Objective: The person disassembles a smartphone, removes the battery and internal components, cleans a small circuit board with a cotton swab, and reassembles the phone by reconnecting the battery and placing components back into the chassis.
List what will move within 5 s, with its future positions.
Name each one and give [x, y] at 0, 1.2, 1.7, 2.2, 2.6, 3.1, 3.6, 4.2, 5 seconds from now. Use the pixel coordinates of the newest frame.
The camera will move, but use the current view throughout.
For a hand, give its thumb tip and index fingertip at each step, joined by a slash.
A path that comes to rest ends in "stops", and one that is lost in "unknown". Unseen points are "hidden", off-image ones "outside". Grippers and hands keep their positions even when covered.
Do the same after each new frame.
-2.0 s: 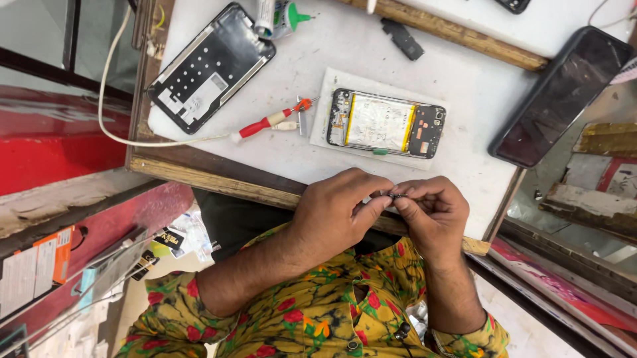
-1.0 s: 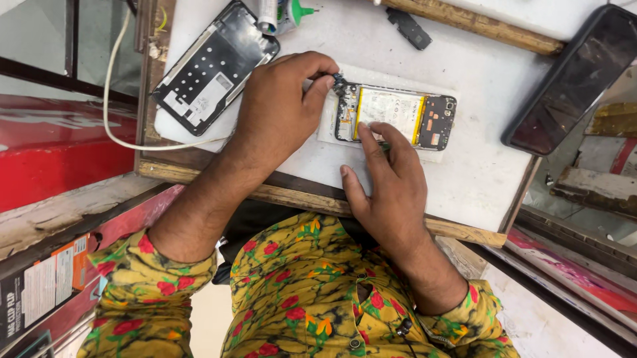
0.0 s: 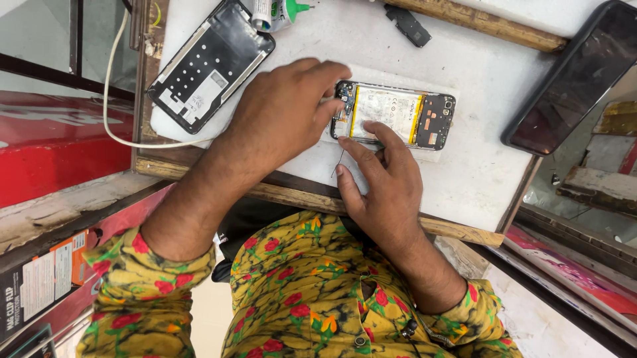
left hand: [339, 107]/[343, 76] [347, 101]/[340, 84] [348, 98]/[342, 82] [348, 99]/[338, 82] [348, 106]/[333, 89] [330, 124]/[338, 90] [314, 133]/[328, 100] [314, 140]/[334, 103] [341, 119]/[334, 86]
right hand: [343, 168]/[344, 140] [345, 167]/[346, 141] [345, 168]/[345, 142] [345, 169]/[345, 143] [344, 170]/[345, 144] [345, 170]/[347, 143] [373, 145]/[369, 114] [360, 134]/[348, 100] [358, 133]/[351, 96]

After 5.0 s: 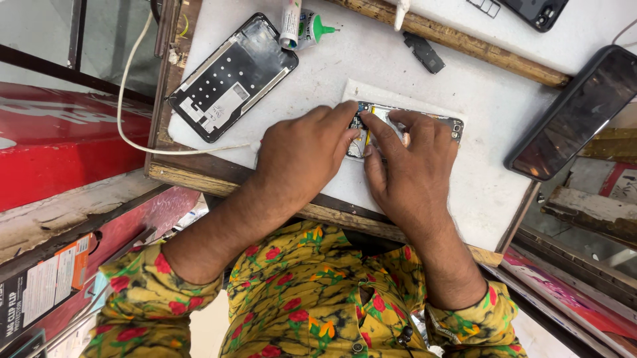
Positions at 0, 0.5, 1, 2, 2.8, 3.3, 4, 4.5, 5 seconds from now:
left hand: [355, 137]/[350, 105] [349, 132]/[352, 100] [346, 134]/[351, 96] [348, 132]/[357, 96] [344, 132]/[350, 102] [352, 131]/[352, 105] [347, 117]/[345, 103] [357, 122]/[357, 106] [357, 121]/[359, 103]

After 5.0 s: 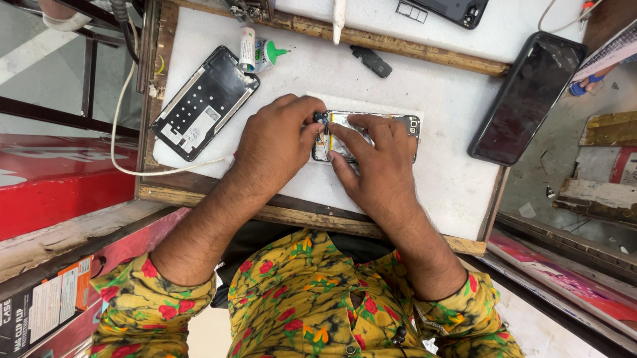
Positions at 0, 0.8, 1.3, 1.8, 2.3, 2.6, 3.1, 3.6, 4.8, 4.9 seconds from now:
left hand: [320, 127]/[319, 112] [316, 136]/[322, 111] [304, 154]/[317, 118] [306, 152]/[318, 120] [308, 151]/[316, 123] [308, 152]/[317, 122] [297, 138]/[300, 110] [314, 143]/[312, 137] [313, 134]/[310, 126] [315, 137]/[309, 134]
right hand: [333, 158]/[333, 128] [332, 158]/[333, 127] [331, 158]/[336, 131] [334, 158]/[330, 133] [337, 161]/[332, 133] [337, 163]/[329, 131] [344, 181]/[341, 151] [335, 191]/[329, 161] [330, 193]/[329, 163] [329, 193]/[328, 165]

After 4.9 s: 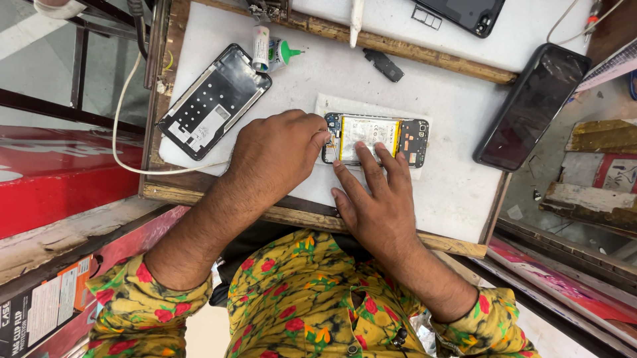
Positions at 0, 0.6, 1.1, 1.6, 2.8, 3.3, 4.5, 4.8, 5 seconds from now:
left hand: [324, 136]/[317, 133] [326, 141]/[320, 137] [340, 134]/[333, 126] [336, 134]/[332, 127] [329, 138]/[332, 121] [327, 134]/[326, 122] [324, 135]/[321, 128] [324, 133]/[323, 126] [327, 131]/[327, 125]
right hand: [335, 193]/[336, 164] [336, 194]/[335, 166] [336, 192]/[336, 165] [332, 189]/[336, 156] [328, 185]/[336, 147] [344, 141]/[337, 125] [342, 141]/[341, 130] [348, 146]/[338, 130] [352, 146]/[342, 135]

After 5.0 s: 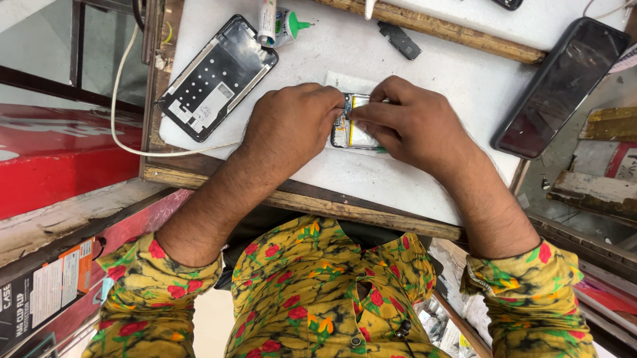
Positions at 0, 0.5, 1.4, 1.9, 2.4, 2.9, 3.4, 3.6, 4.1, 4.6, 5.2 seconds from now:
left hand: [338, 112]/[337, 105] [346, 109]/[340, 101] [349, 109]/[343, 102] [351, 106]/[344, 101] [341, 109]/[342, 98] [341, 110]/[353, 98] [341, 110]/[351, 100] [352, 108]/[348, 100] [351, 97]/[342, 87] stops
right hand: [364, 128]/[354, 116] [373, 134]/[350, 121] [363, 158]/[351, 135] [350, 168]/[350, 143] [338, 166]/[347, 126] [336, 166]/[355, 122] stops

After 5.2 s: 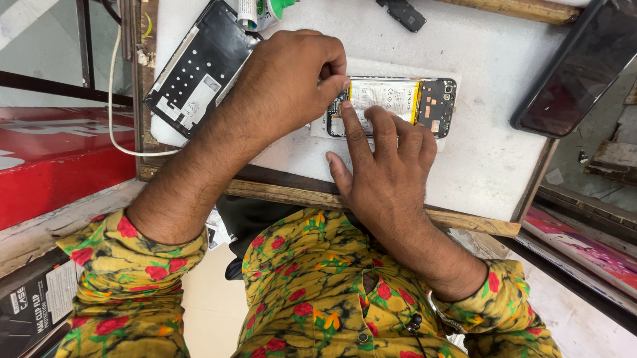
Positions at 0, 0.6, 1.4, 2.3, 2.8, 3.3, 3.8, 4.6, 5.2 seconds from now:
left hand: [344, 80]/[334, 75] [343, 84]/[332, 77] [342, 83]/[334, 79] [337, 86]/[330, 82] [340, 83]/[330, 77] [334, 93]/[327, 75] [333, 87]/[331, 77] [337, 87]/[330, 70] [343, 86]/[330, 78]

